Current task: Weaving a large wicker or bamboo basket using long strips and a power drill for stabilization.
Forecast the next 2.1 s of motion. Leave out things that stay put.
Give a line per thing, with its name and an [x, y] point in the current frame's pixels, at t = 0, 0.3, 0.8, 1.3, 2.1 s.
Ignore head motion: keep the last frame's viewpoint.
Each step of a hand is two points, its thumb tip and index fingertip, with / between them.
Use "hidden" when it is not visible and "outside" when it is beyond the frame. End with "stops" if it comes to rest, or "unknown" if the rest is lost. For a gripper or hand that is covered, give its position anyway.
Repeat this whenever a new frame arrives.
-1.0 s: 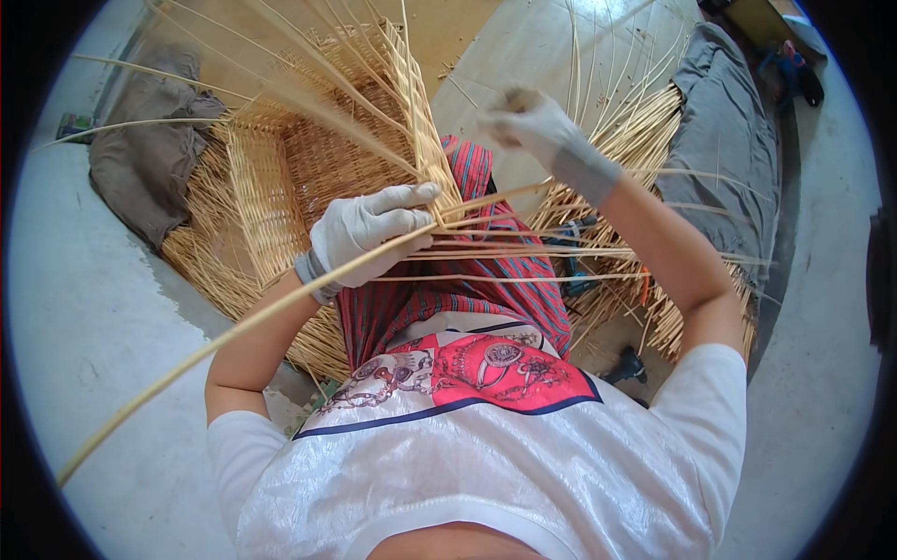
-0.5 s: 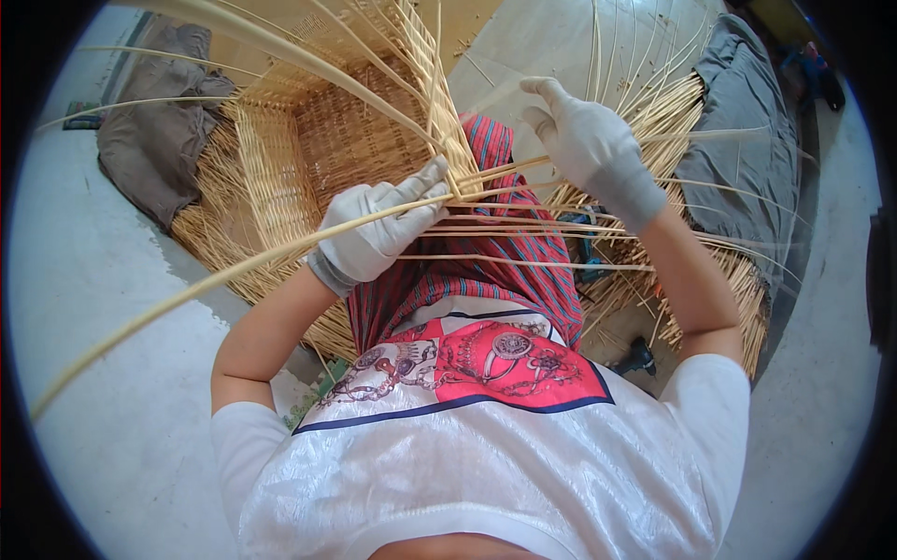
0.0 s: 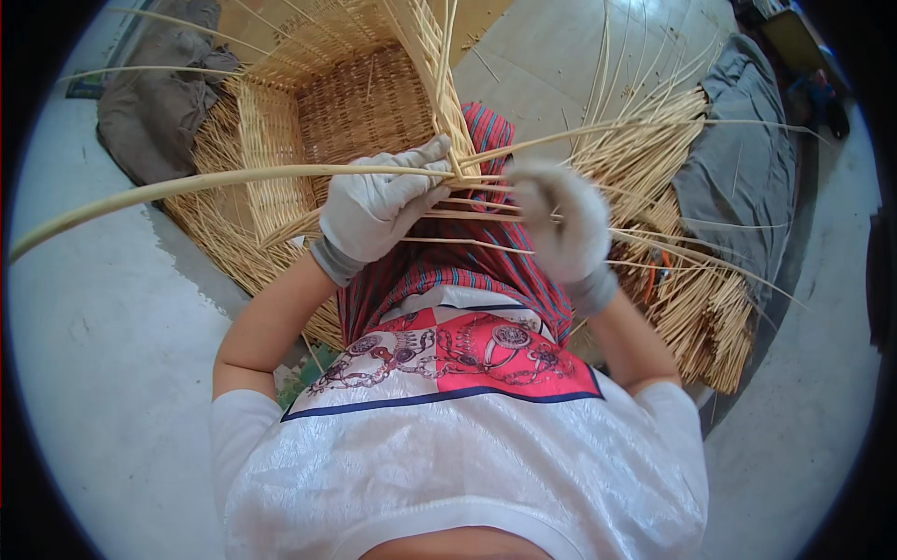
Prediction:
left hand: [441, 192]/[448, 174] [464, 203]/[452, 184] [462, 198]/[454, 182] [470, 206]/[460, 144] [440, 215]/[445, 194]
right hand: [521, 177]/[520, 168] [554, 183]/[525, 204] [439, 94]/[451, 101] [391, 66]/[326, 63] [450, 196]/[465, 142]

